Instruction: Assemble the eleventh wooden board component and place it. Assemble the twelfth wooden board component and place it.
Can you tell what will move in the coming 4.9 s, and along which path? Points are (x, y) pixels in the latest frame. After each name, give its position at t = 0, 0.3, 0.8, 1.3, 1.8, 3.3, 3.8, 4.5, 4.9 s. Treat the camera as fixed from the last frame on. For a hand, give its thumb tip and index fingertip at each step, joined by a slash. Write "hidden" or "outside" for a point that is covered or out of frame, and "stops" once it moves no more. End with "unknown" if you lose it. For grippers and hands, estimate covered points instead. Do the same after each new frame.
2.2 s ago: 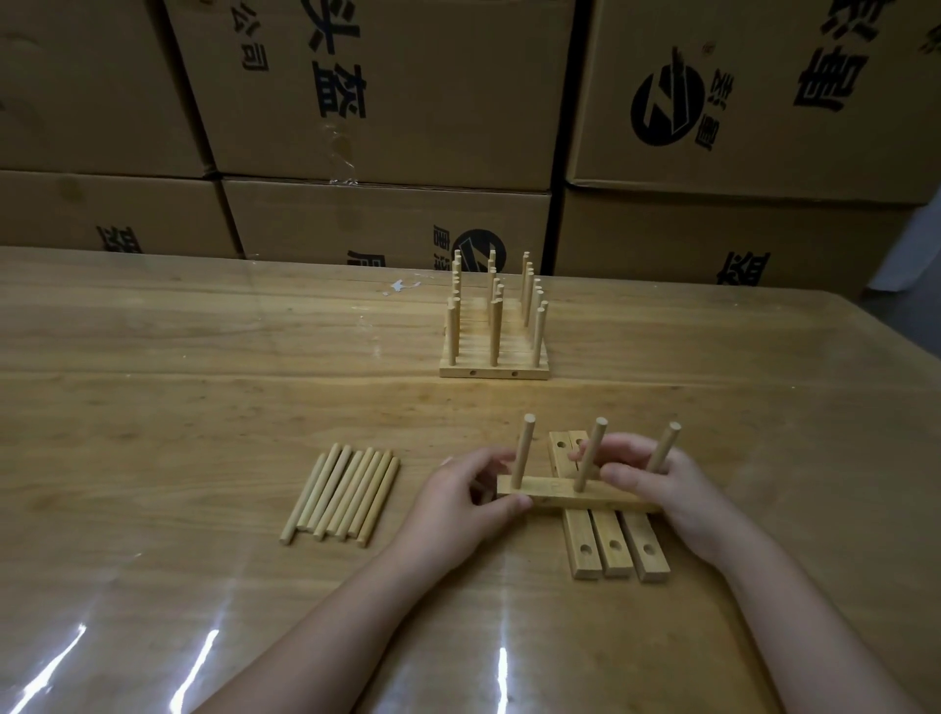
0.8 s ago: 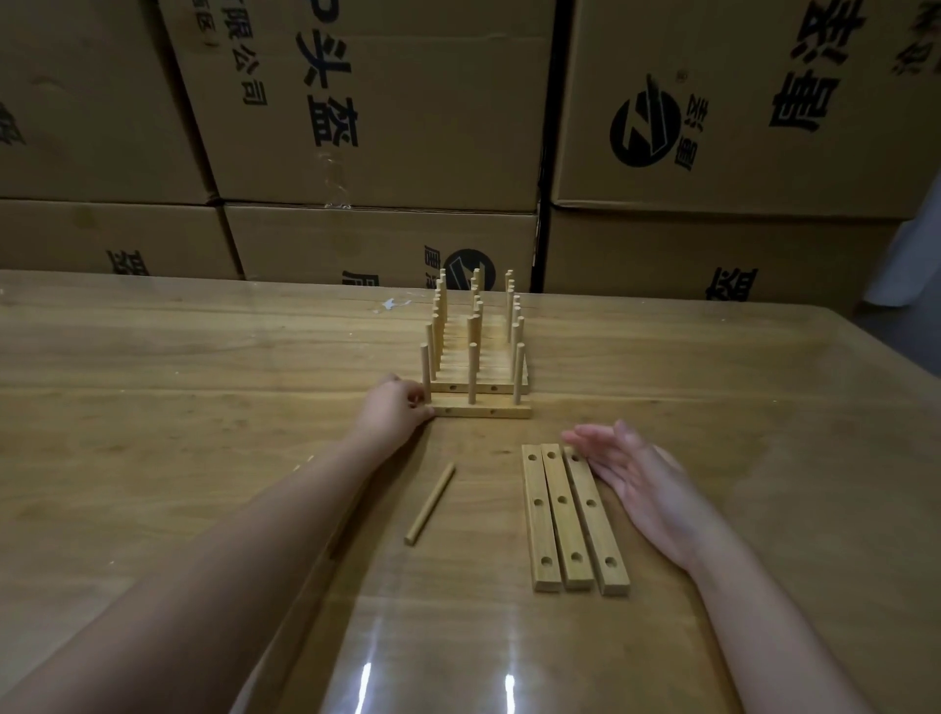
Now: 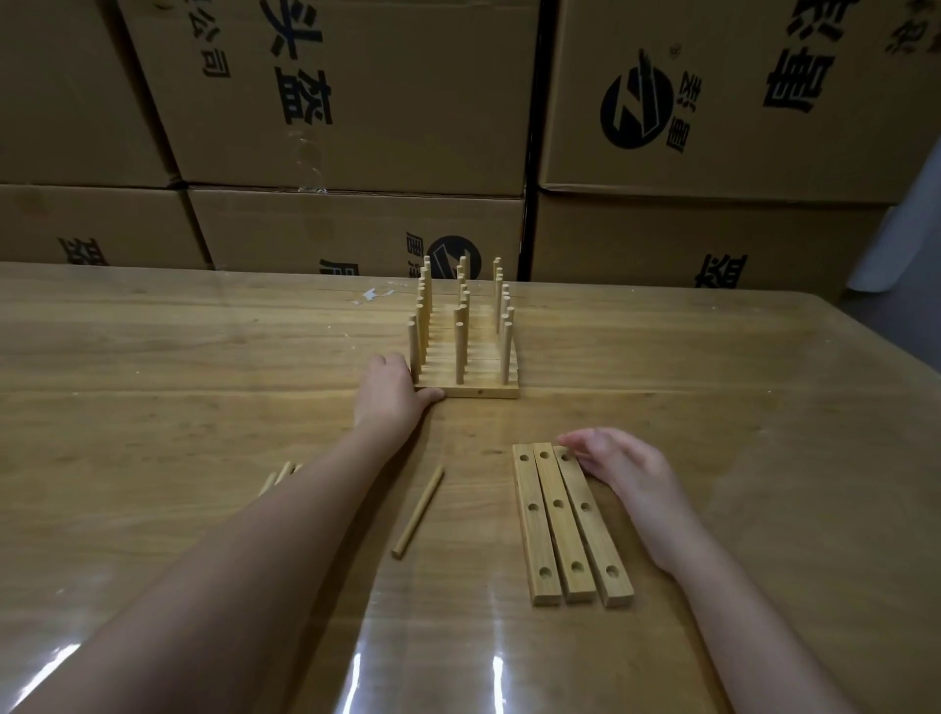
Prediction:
wooden bar with holes: (593, 521) (591, 525) (603, 528) (580, 513) (446, 510) (426, 474) (438, 487) stops
wooden dowel: (418, 512) (418, 512) (418, 512) hidden hidden (572, 434) (557, 432) (553, 436) (550, 437)
left hand: (440, 388)/(404, 372) (443, 378)/(412, 378) (440, 413)/(438, 413) (456, 488)/(461, 493) (458, 500)/(474, 498) (428, 457)/(461, 462) (439, 472)/(469, 455) (447, 476)/(470, 458) (450, 476)/(470, 457)
right hand: (581, 438)/(557, 440) (562, 466)/(551, 436) (568, 461)/(563, 422) (595, 427)/(587, 410) (514, 459)/(512, 412) (570, 443)/(562, 417) (568, 438)/(551, 420) (556, 442)/(543, 425) (551, 449)/(542, 427)

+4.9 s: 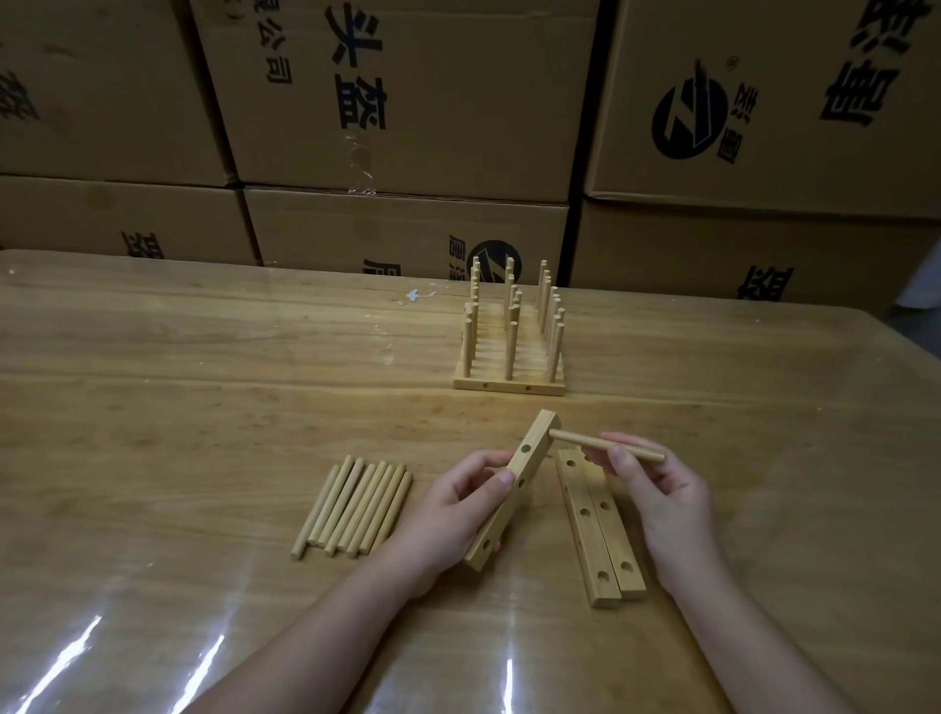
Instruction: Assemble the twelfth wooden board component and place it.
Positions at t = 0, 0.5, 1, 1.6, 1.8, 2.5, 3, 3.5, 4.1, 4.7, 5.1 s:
wooden bar with holes: (513, 489) (514, 490) (517, 494) (518, 497) (518, 494) (514, 492) (515, 495) (369, 393) (348, 398) (382, 420) (416, 438)
wooden dowel: (607, 445) (605, 449) (607, 451) (605, 456) (603, 451) (600, 447) (599, 449) (416, 309) (361, 301) (392, 326) (451, 352)
wooden dowel: (391, 511) (391, 511) (391, 511) (391, 511) (391, 511) (391, 511) (391, 511) (391, 511) (391, 511) (391, 511) (524, 541)
left hand: (512, 477)/(530, 460) (513, 476)/(531, 459) (518, 480)/(534, 460) (525, 480)/(539, 463) (520, 479)/(537, 460) (517, 479)/(534, 458) (515, 479)/(533, 458) (356, 386)/(369, 381) (338, 389)/(359, 393) (375, 411)/(395, 411) (411, 425)/(430, 424)
right hand: (613, 456)/(602, 434) (611, 461)/(600, 440) (602, 463)/(595, 444) (602, 465)/(595, 451) (597, 460)/(591, 439) (622, 459)/(610, 454) (615, 458)/(607, 461) (640, 445)/(613, 437) (623, 450)/(597, 451) (544, 512)/(536, 506) (496, 588)/(488, 493)

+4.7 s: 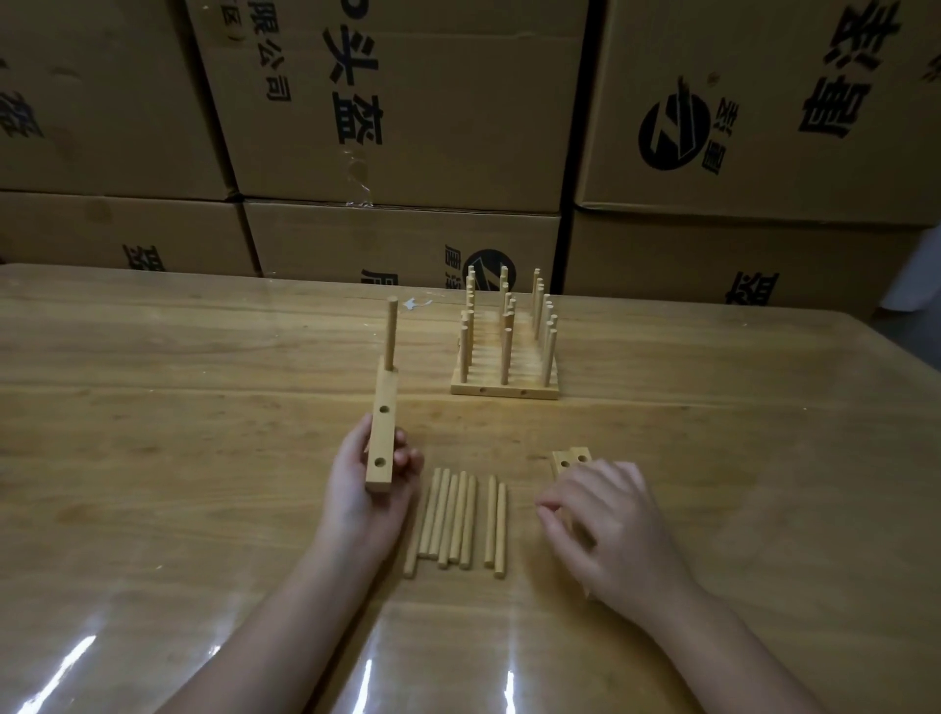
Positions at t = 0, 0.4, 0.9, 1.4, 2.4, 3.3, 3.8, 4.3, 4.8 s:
wooden bar with holes: (382, 424) (416, 441) (446, 450) (468, 469) (475, 475) (478, 474) (479, 477) (481, 474) (472, 466)
wooden dowel: (391, 334) (449, 358) (497, 375) (542, 409) (556, 430) (560, 430) (559, 435) (563, 447) (547, 420)
wooden dowel: (500, 529) (520, 539) (516, 478) (514, 482) (525, 481) (530, 484) (525, 491) (526, 498) (525, 477)
left hand: (376, 415)/(395, 416) (410, 429)/(429, 428) (441, 437)/(461, 433) (466, 455)/(484, 445) (477, 469)/(481, 472) (477, 467)/(499, 455) (480, 459)/(508, 453) (485, 472)/(507, 450) (466, 449)/(497, 450)
right hand: (539, 510)/(531, 504) (494, 583)/(485, 493) (544, 503)/(523, 480) (533, 507)/(516, 477) (543, 502)/(530, 479) (538, 492)/(528, 472) (532, 509)/(527, 495) (529, 501)/(515, 489) (522, 491)/(529, 451)

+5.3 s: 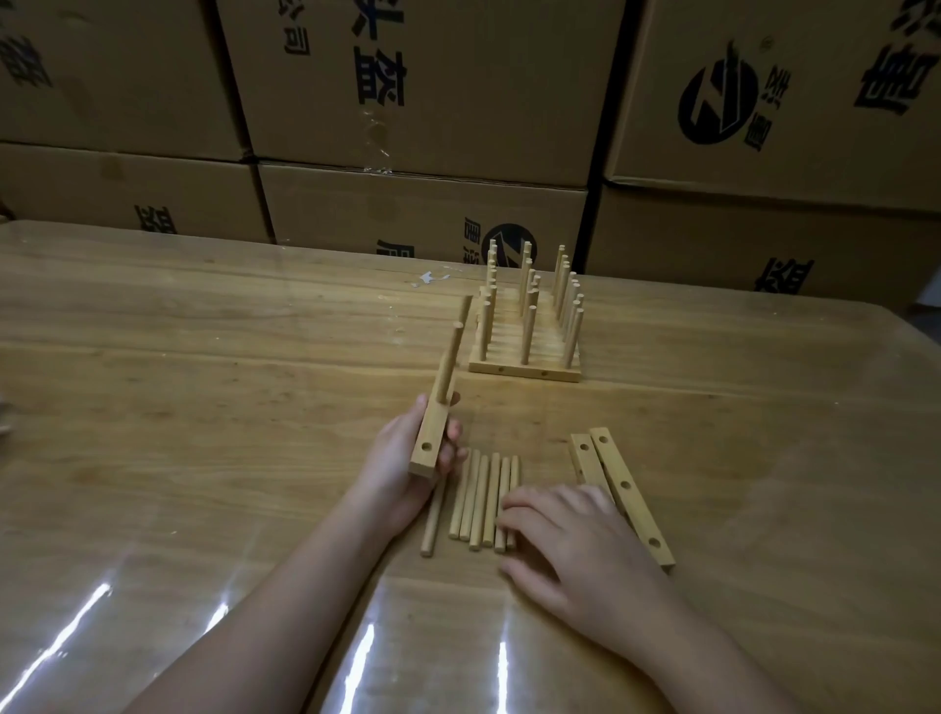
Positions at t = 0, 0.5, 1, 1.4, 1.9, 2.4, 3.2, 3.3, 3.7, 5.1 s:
wooden bar with holes: (435, 420) (427, 413) (452, 420) (466, 427) (469, 431) (473, 433) (470, 419) (473, 420) (491, 432) (526, 388)
wooden dowel: (462, 317) (443, 329) (509, 351) (531, 361) (541, 374) (542, 379) (510, 341) (498, 334) (462, 343) (483, 343)
wooden dowel: (448, 362) (427, 355) (506, 398) (526, 415) (531, 431) (533, 439) (528, 396) (525, 386) (519, 376) (531, 347)
wooden dowel: (513, 501) (545, 496) (537, 467) (506, 496) (511, 499) (512, 504) (546, 459) (552, 448) (579, 409) (585, 353)
left hand: (430, 395)/(466, 397) (422, 395)/(462, 398) (447, 398)/(471, 409) (466, 406)/(490, 414) (467, 413)/(489, 409) (466, 416)/(486, 405) (471, 414)/(473, 392) (475, 415)/(472, 398) (493, 432)/(491, 420) (476, 382)/(473, 362)
right hand: (499, 565)/(491, 528) (511, 537)/(534, 540) (553, 489)/(535, 467) (523, 508)/(519, 507) (527, 503)/(517, 504) (525, 511)/(510, 510) (571, 477)/(570, 428) (579, 471)/(586, 420) (559, 477)/(558, 459) (629, 438)/(613, 444)

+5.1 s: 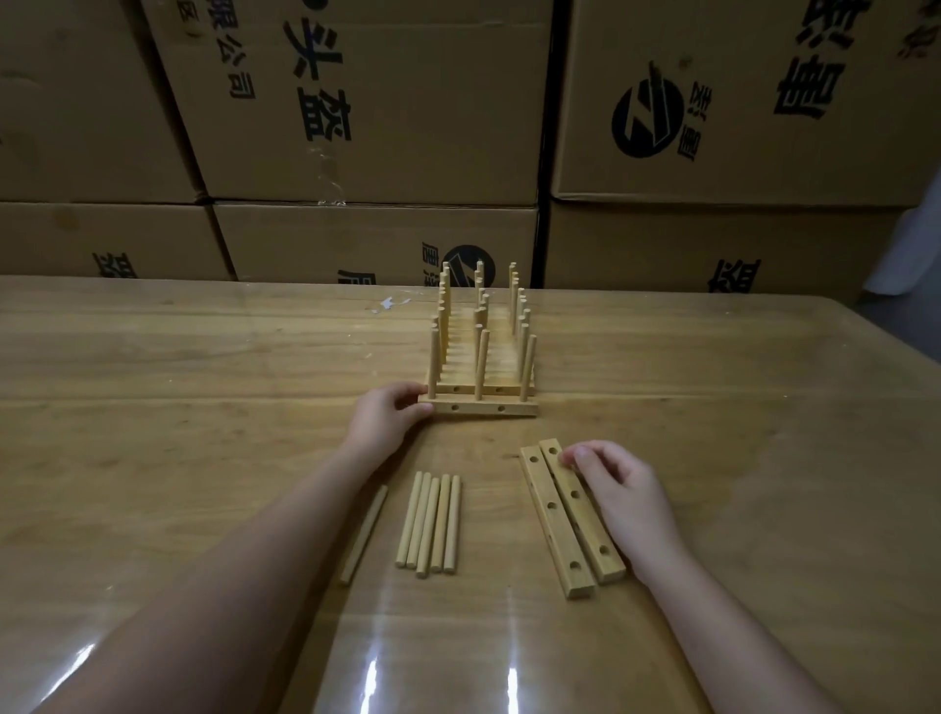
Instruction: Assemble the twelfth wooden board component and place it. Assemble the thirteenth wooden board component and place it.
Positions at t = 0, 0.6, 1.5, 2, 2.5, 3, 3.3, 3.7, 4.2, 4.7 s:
wooden bar with holes: (581, 508) (581, 508) (581, 508) (577, 500) (584, 482) (483, 506) (420, 448) (419, 453) (440, 463) (437, 466)
wooden dowel: (453, 524) (453, 524) (453, 524) (453, 524) (453, 524) (453, 524) (453, 524) (509, 521) (532, 451) (523, 437)
left hand: (429, 405)/(426, 384) (453, 394)/(427, 378) (442, 387)/(428, 386) (390, 422)/(409, 418) (398, 420)/(420, 416) (485, 486)/(490, 445) (424, 427)/(456, 438) (423, 437)/(450, 421) (443, 444)/(465, 425) (443, 448)/(463, 423)
right hand: (576, 448)/(560, 456) (567, 456)/(552, 460) (567, 480)/(544, 472) (551, 487)/(544, 464) (575, 448)/(569, 428) (474, 513)/(484, 445) (500, 542)/(489, 462) (491, 557)/(482, 484) (551, 482)/(529, 470) (553, 471)/(538, 445)

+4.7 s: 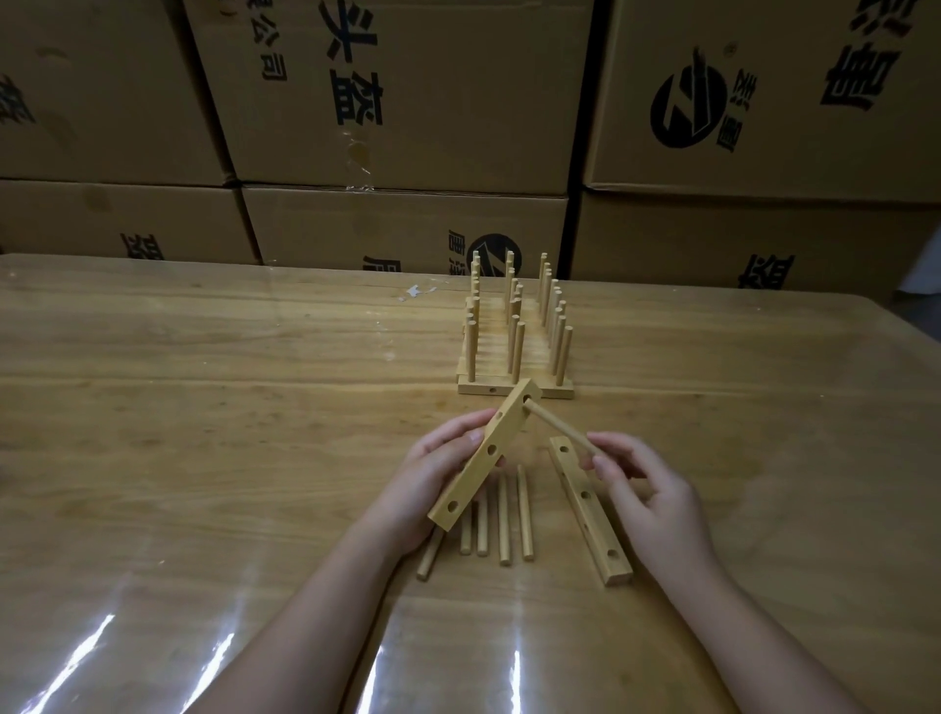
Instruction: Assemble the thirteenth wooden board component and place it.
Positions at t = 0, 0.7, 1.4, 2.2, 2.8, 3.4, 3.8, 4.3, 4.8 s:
wooden bar with holes: (484, 456) (490, 465) (493, 470) (461, 436) (466, 436) (472, 444) (485, 453) (479, 460) (484, 465)
wooden dowel: (566, 430) (577, 434) (579, 441) (525, 363) (523, 361) (544, 375) (572, 403) (571, 423) (574, 435)
wooden dowel: (525, 512) (525, 512) (525, 512) (525, 512) (523, 507) (546, 455) (531, 462) (533, 471) (541, 482)
left hand: (489, 438)/(507, 414) (499, 451)/(517, 421) (500, 457)/(519, 421) (460, 416)/(482, 403) (464, 418)/(486, 410) (472, 422)/(495, 404) (488, 431)/(510, 426) (486, 438)/(495, 446) (492, 443)/(499, 446)
right hand: (595, 464)/(583, 438) (606, 462)/(596, 435) (610, 460)/(594, 442) (530, 547)/(521, 509) (535, 526)/(520, 506) (566, 477)/(560, 475) (552, 481)/(546, 468) (559, 483)/(546, 475) (551, 493)/(544, 488)

